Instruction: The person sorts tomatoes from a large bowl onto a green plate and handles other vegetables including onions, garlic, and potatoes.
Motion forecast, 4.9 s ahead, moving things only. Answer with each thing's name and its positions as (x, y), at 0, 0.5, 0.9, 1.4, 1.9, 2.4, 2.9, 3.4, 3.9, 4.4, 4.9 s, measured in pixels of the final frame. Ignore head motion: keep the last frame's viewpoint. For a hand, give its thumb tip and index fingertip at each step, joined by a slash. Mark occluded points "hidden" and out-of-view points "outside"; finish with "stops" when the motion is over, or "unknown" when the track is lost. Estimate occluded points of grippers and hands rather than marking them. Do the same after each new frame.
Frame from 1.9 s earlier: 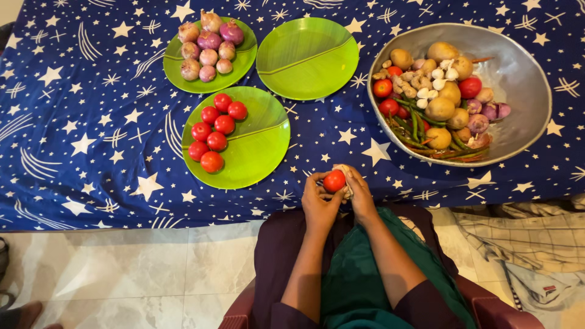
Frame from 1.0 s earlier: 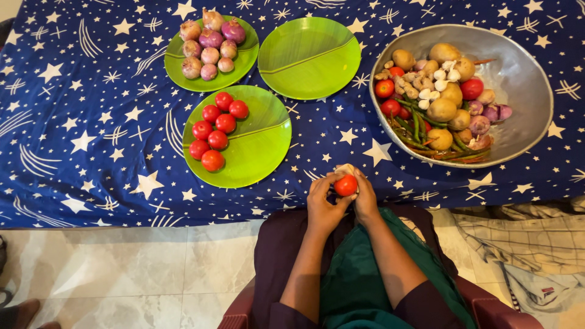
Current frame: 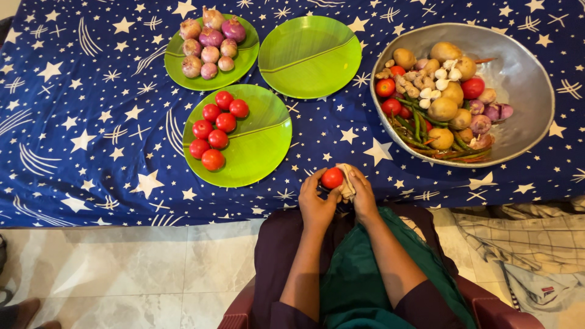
red tomato: (332, 178) (344, 181) (334, 183) (328, 181) (334, 180) (333, 181) (332, 181) (330, 182) (339, 182) (343, 184) (334, 182)
left hand: (340, 188)/(325, 170) (350, 193)/(335, 172) (339, 194)/(332, 174) (335, 189)/(329, 170) (344, 190)/(331, 171) (332, 187)/(329, 170) (341, 190)/(331, 172) (338, 188)/(329, 173) (348, 192)/(334, 172) (352, 193)/(339, 173) (344, 189)/(330, 176)
right hand: (352, 172)/(340, 166) (358, 170)/(343, 166) (343, 178)/(336, 167) (336, 182)/(333, 170) (348, 175)/(339, 166) (328, 189)/(325, 174) (343, 176)/(336, 167) (339, 179)/(334, 169) (352, 175)/(341, 167) (356, 172)/(345, 166) (345, 177)/(338, 167)

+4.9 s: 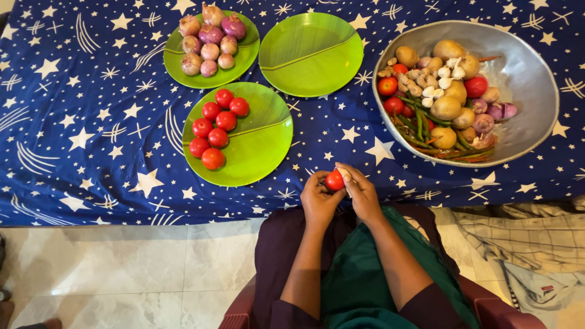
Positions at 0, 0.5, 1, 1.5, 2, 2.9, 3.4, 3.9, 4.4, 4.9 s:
red tomato: (335, 181) (340, 182) (335, 181) (342, 182) (342, 181) (339, 186) (347, 185) (339, 184) stops
right hand: (346, 176)/(338, 166) (354, 171)/(341, 164) (344, 178)/(338, 165) (334, 191)/(340, 166) (333, 189)/(341, 167) (330, 192)/(337, 171) (341, 185)/(342, 167) (330, 190)/(335, 171) stops

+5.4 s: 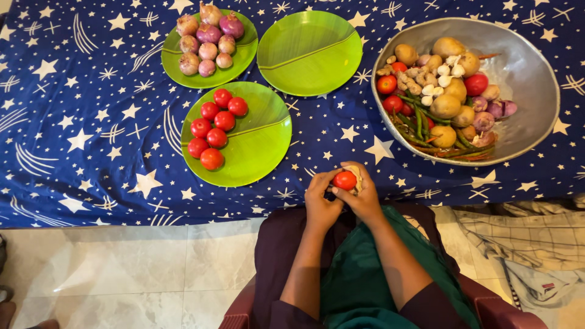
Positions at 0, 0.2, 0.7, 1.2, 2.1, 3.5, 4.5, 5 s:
red tomato: (345, 180) (345, 179) (331, 179) (346, 180) (346, 182) (326, 222) (342, 211) (336, 206)
small beige cloth: (356, 175) (357, 175) (343, 180) (356, 173) (358, 177) (345, 231) (357, 214) (354, 216)
left hand: (340, 192)/(340, 168) (340, 190)/(339, 168) (340, 187)/(329, 169) (341, 192)/(339, 170) (343, 194)/(339, 173) (320, 221)/(319, 223) (338, 214)/(337, 213) (332, 208)/(328, 208)
right hand: (334, 190)/(343, 165) (337, 191)/(344, 165) (329, 192)/(333, 167) (337, 187)/(344, 164) (337, 193)/(345, 169) (340, 241)/(340, 222) (361, 213)/(351, 201) (349, 217)/(353, 210)

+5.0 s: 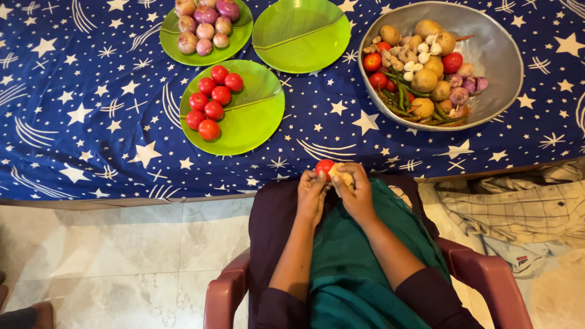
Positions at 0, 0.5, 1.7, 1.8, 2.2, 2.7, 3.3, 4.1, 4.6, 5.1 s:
red tomato: (324, 169) (326, 170) (334, 177) (337, 176) (326, 171) (338, 182) (289, 109) (235, 73) (234, 75) (231, 76)
small beige cloth: (341, 175) (342, 176) (343, 168) (345, 171) (341, 169) (335, 167) (328, 174) (330, 168) stops
left hand: (321, 173)/(318, 174) (327, 176)/(321, 176) (334, 180)/(330, 177) (333, 180)/(332, 176) (316, 170)/(322, 164) (340, 187)/(336, 170) (298, 118)/(284, 102) (242, 78)/(230, 63) (241, 82)/(227, 65) (243, 87)/(216, 62)
right hand: (336, 176)/(340, 170) (336, 176)/(340, 171) (348, 168)/(338, 163) (351, 168)/(338, 165) (339, 173)/(334, 163) (349, 167)/(334, 163) (335, 164)/(321, 163) (339, 154)/(324, 161) stops

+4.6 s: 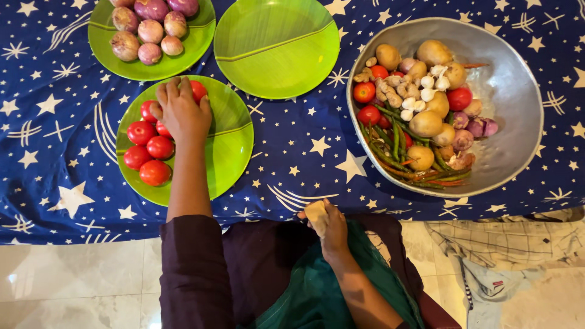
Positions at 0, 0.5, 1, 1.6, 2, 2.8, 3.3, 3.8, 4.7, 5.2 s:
small beige cloth: (316, 217) (315, 218) (315, 219) (314, 217) (313, 217) (311, 222) (311, 231) (312, 238) (308, 232) (306, 229)
left hand: (206, 100)/(186, 78) (208, 108)/(169, 77) (206, 118)/(164, 87) (204, 120)/(169, 93) (206, 114)/(195, 91) (348, 97)/(353, 64) (371, 111)/(374, 97) (374, 134)/(377, 90) (376, 151)/(378, 125) (403, 153)/(405, 128)
right hand: (328, 200)/(310, 205) (327, 202)/(308, 208) (325, 203)/(307, 210) (323, 202)/(307, 208) (323, 202)/(306, 208) (320, 206)/(303, 209) (318, 211)/(298, 209) (314, 210)/(297, 219) (313, 214)/(297, 212) (316, 210)/(298, 204)

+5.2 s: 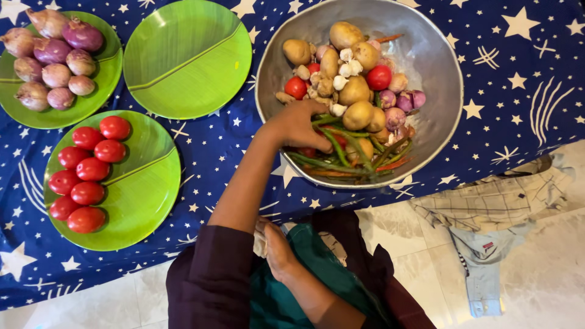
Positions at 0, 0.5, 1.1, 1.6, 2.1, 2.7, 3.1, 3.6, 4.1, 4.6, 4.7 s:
small beige cloth: (260, 240) (261, 241) (262, 238) (263, 241) (282, 239) (305, 236) (289, 303) (289, 289) (295, 269) (278, 302) (273, 308)
orange-red tomato: hidden hidden (318, 149) (315, 145) (307, 218) (265, 267) (262, 296) (267, 291) (274, 284) (257, 294) (255, 298)
left hand: (327, 150)/(331, 122) (325, 139)/(306, 87) (317, 162)/(311, 115) (320, 164)/(315, 119) (318, 225)/(303, 193) (258, 270)/(260, 252) (267, 285)/(262, 266) (275, 289)/(268, 268) (274, 291)/(267, 266) (266, 286)/(258, 260) (268, 286)/(258, 261)
right hand: (267, 220)/(249, 216) (260, 218)/(246, 226) (267, 216)/(246, 218) (263, 219)/(247, 217) (279, 221)/(270, 209) (315, 226)/(304, 220) (282, 302)/(281, 293) (282, 290)/(281, 282) (291, 265)/(278, 257) (272, 307)/(269, 289) (267, 319)/(262, 298)

